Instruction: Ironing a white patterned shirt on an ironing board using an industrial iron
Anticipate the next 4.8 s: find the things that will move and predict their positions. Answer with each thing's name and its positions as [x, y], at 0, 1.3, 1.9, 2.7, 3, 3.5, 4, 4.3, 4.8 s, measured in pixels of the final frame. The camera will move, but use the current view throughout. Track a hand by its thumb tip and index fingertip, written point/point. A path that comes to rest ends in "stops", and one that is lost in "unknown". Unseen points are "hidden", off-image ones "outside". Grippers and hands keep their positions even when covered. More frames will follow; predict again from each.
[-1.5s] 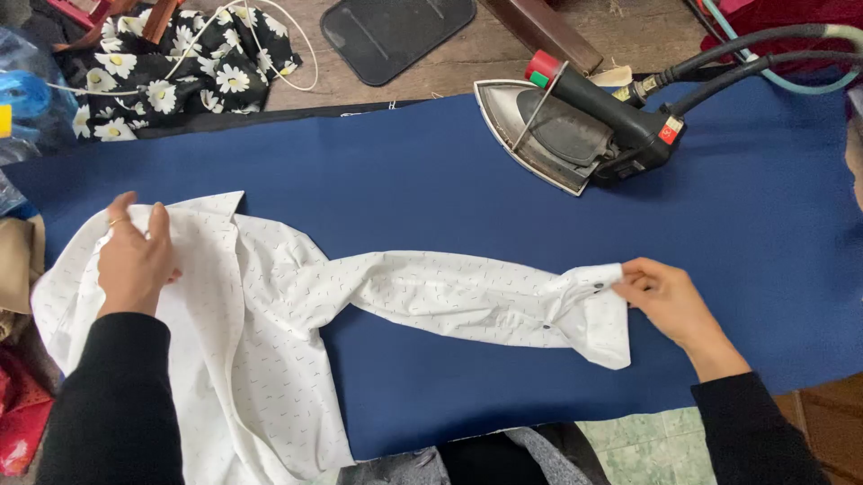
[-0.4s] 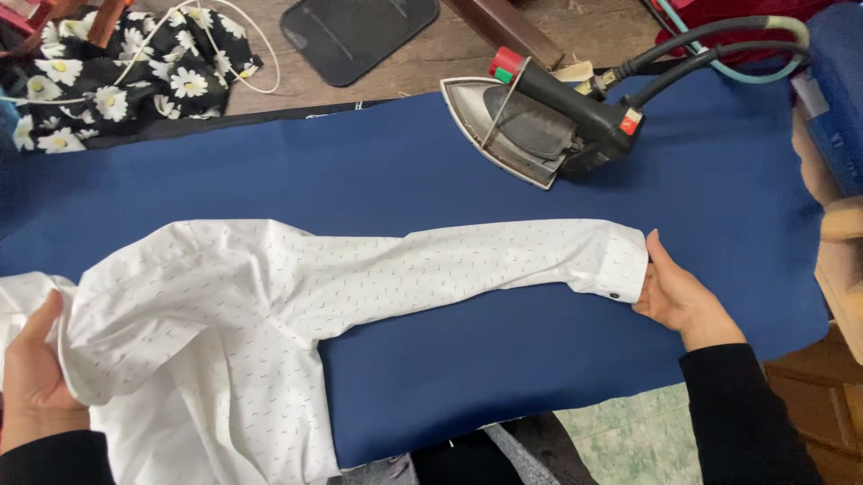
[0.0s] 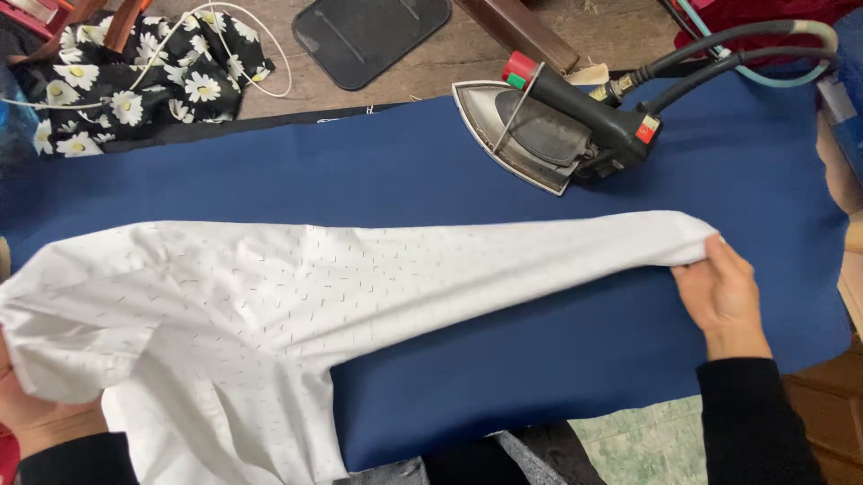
white patterned shirt: [276, 337] [262, 304] [287, 288] [269, 293] [269, 293] [279, 321] [287, 315] [283, 321] [259, 321]
left hand: [1, 323]/[21, 255] [337, 333]/[343, 288] [239, 209]/[226, 210] [365, 314]/[340, 252] [324, 337]/[349, 291] [236, 223]/[235, 191] [231, 228]/[213, 212] [239, 229]/[200, 206] [389, 268]/[378, 221]
right hand: [708, 237]/[692, 220] [682, 273]/[688, 275] [621, 235]/[616, 219] [559, 258]/[578, 217] [556, 266]/[569, 224] [528, 254]/[538, 212] [528, 253]/[540, 211] [528, 255]/[541, 213] [449, 280]/[449, 234]

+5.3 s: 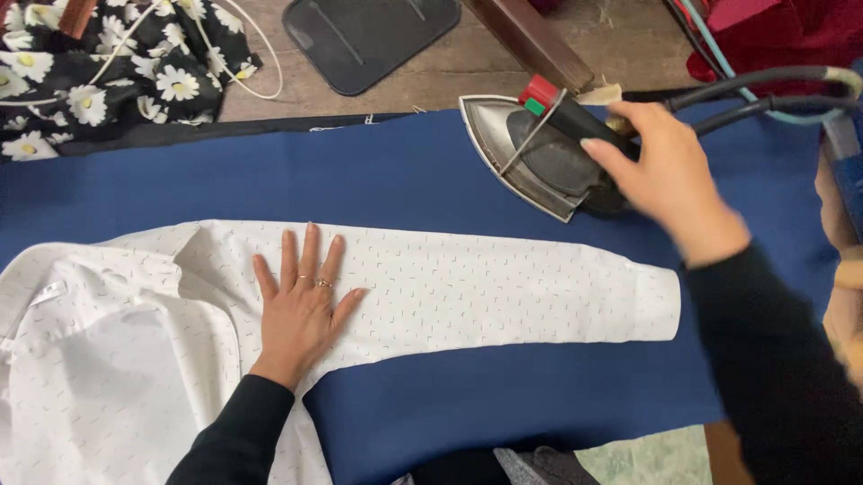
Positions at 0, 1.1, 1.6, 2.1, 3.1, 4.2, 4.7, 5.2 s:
white patterned shirt: [243, 330] [243, 330] [243, 330] [268, 345] [265, 351] [267, 347] [272, 344] [263, 346]
industrial steam iron: [566, 152] [542, 285] [494, 286] [354, 274] [384, 298] [585, 301] [472, 309] [346, 308]
left hand: [363, 290]/[341, 239] [359, 292]/[337, 240] [283, 261]/[256, 223] [208, 229]/[188, 209] [175, 237]/[168, 221] [181, 241]/[163, 224] [182, 239]/[163, 218] [184, 237]/[169, 218]
right hand: [587, 145]/[609, 108] [505, 307]/[540, 298] [442, 315]/[495, 307] [272, 302]/[345, 293] [343, 359]/[395, 305] [567, 352]/[597, 307] [429, 366]/[475, 318] [283, 352]/[348, 318]

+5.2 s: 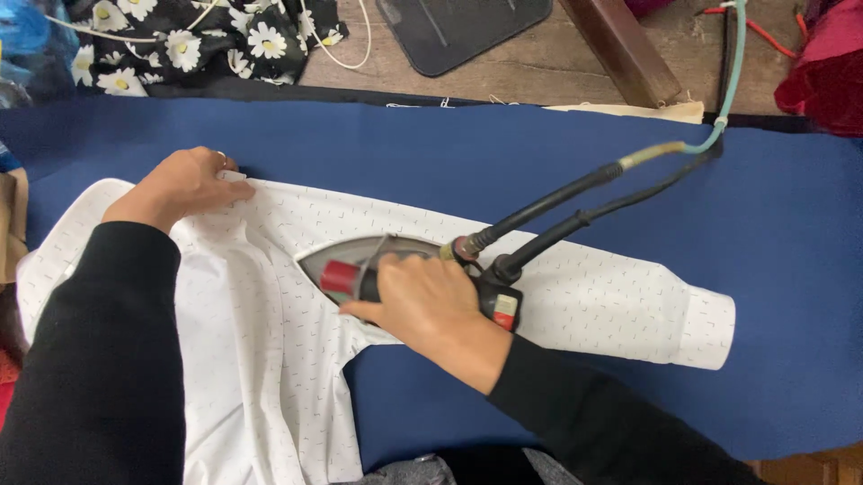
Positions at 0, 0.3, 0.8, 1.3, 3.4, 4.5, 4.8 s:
white patterned shirt: [297, 310] [301, 305] [298, 308] [297, 311] [383, 365] [388, 338] [381, 342]
industrial steam iron: [398, 283] [434, 281] [619, 304] [670, 263] [682, 174] stops
left hand: [247, 190]/[233, 170] [245, 190]/[228, 174] [245, 190]/[231, 178] [240, 195]/[229, 180] [334, 216]/[329, 218] [298, 116]/[303, 114] [422, 208]/[404, 172]
right hand: [337, 314]/[401, 292] [377, 308]/[431, 293] [577, 330]/[643, 315] [654, 256]/[660, 254] unknown

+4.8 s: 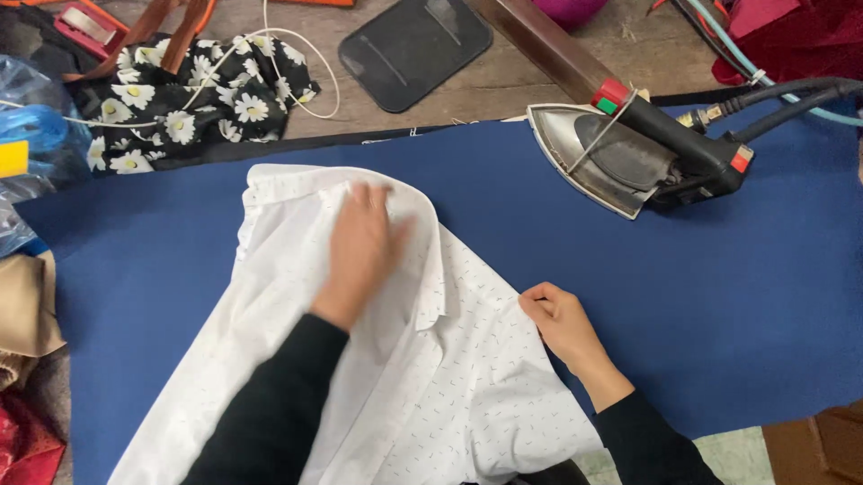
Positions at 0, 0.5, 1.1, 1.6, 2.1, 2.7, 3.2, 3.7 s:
white patterned shirt: [391, 357] [380, 365] [369, 345] [359, 357] stops
industrial steam iron: [631, 156] [631, 156] [631, 156] [631, 156] [638, 148] [521, 234] [527, 230] [553, 205]
left hand: [407, 225]/[386, 196] [379, 301]/[374, 278] [436, 261]/[438, 226] [529, 294]/[492, 244] [550, 331]/[522, 294] [587, 349]/[555, 313] [614, 377]/[604, 347] [492, 378]/[494, 360]
right hand: [526, 306]/[524, 306] [518, 309]/[520, 314] [521, 304]/[528, 316] [636, 156]/[646, 162] [588, 117]/[633, 138] [505, 297]/[526, 241] [518, 306]/[533, 250] [506, 222]/[546, 205]

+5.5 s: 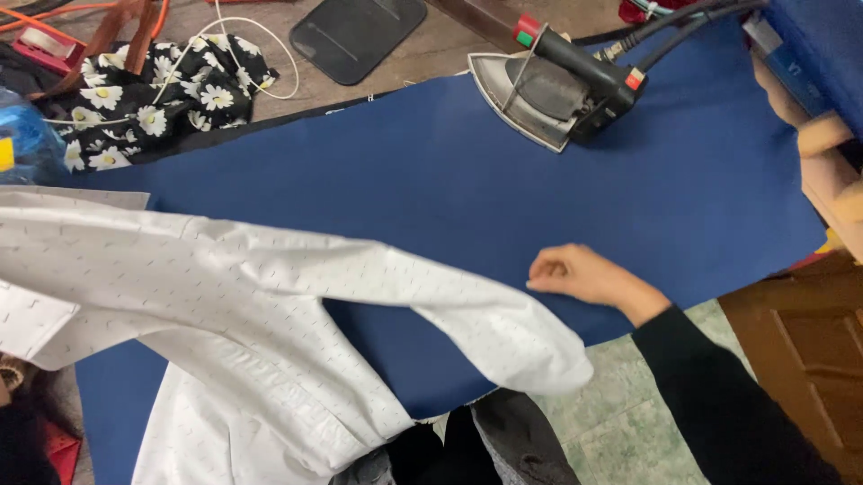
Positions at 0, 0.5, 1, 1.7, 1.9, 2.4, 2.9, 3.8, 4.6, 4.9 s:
white patterned shirt: [249, 323] [223, 340] [77, 235] [221, 286] [243, 272] [265, 254] [265, 252] [247, 243] [259, 234] [260, 241]
left hand: [32, 122]/[36, 124] outside unknown
right hand: [531, 286]/[530, 277] [617, 298]/[616, 302] [595, 116]/[593, 126] [620, 194]/[617, 188] [600, 230]/[593, 221] [555, 224]/[547, 216] [622, 156]/[617, 155] [595, 148]/[590, 149] [630, 188]/[625, 177] [624, 178]/[641, 187]

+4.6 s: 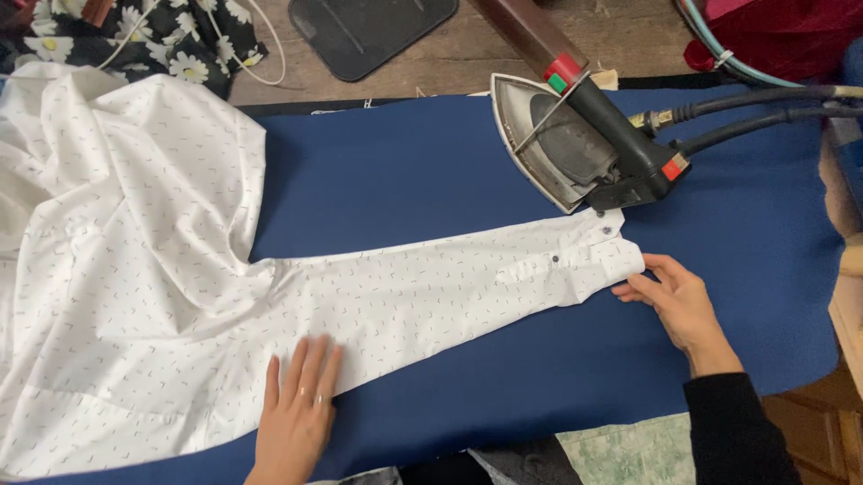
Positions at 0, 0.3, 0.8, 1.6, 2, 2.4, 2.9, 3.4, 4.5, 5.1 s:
white patterned shirt: [182, 263] [181, 270] [209, 273] [203, 291] [203, 291] [205, 298] [216, 292] [219, 289] [212, 281] [212, 281]
left hand: [318, 398]/[338, 349] [298, 376]/[331, 322] [384, 357]/[387, 321] [322, 312]/[312, 270] [206, 483]/[243, 472] [169, 467]/[179, 445] [210, 428]/[207, 417] [201, 447]/[190, 437] [363, 368]/[357, 329] [387, 347]/[373, 297]
right hand: [631, 279]/[631, 261] [628, 264]/[644, 280] [627, 275]/[638, 278] [524, 310]/[521, 270] [360, 358]/[345, 316] [321, 360]/[302, 314] [320, 359]/[300, 316] unknown

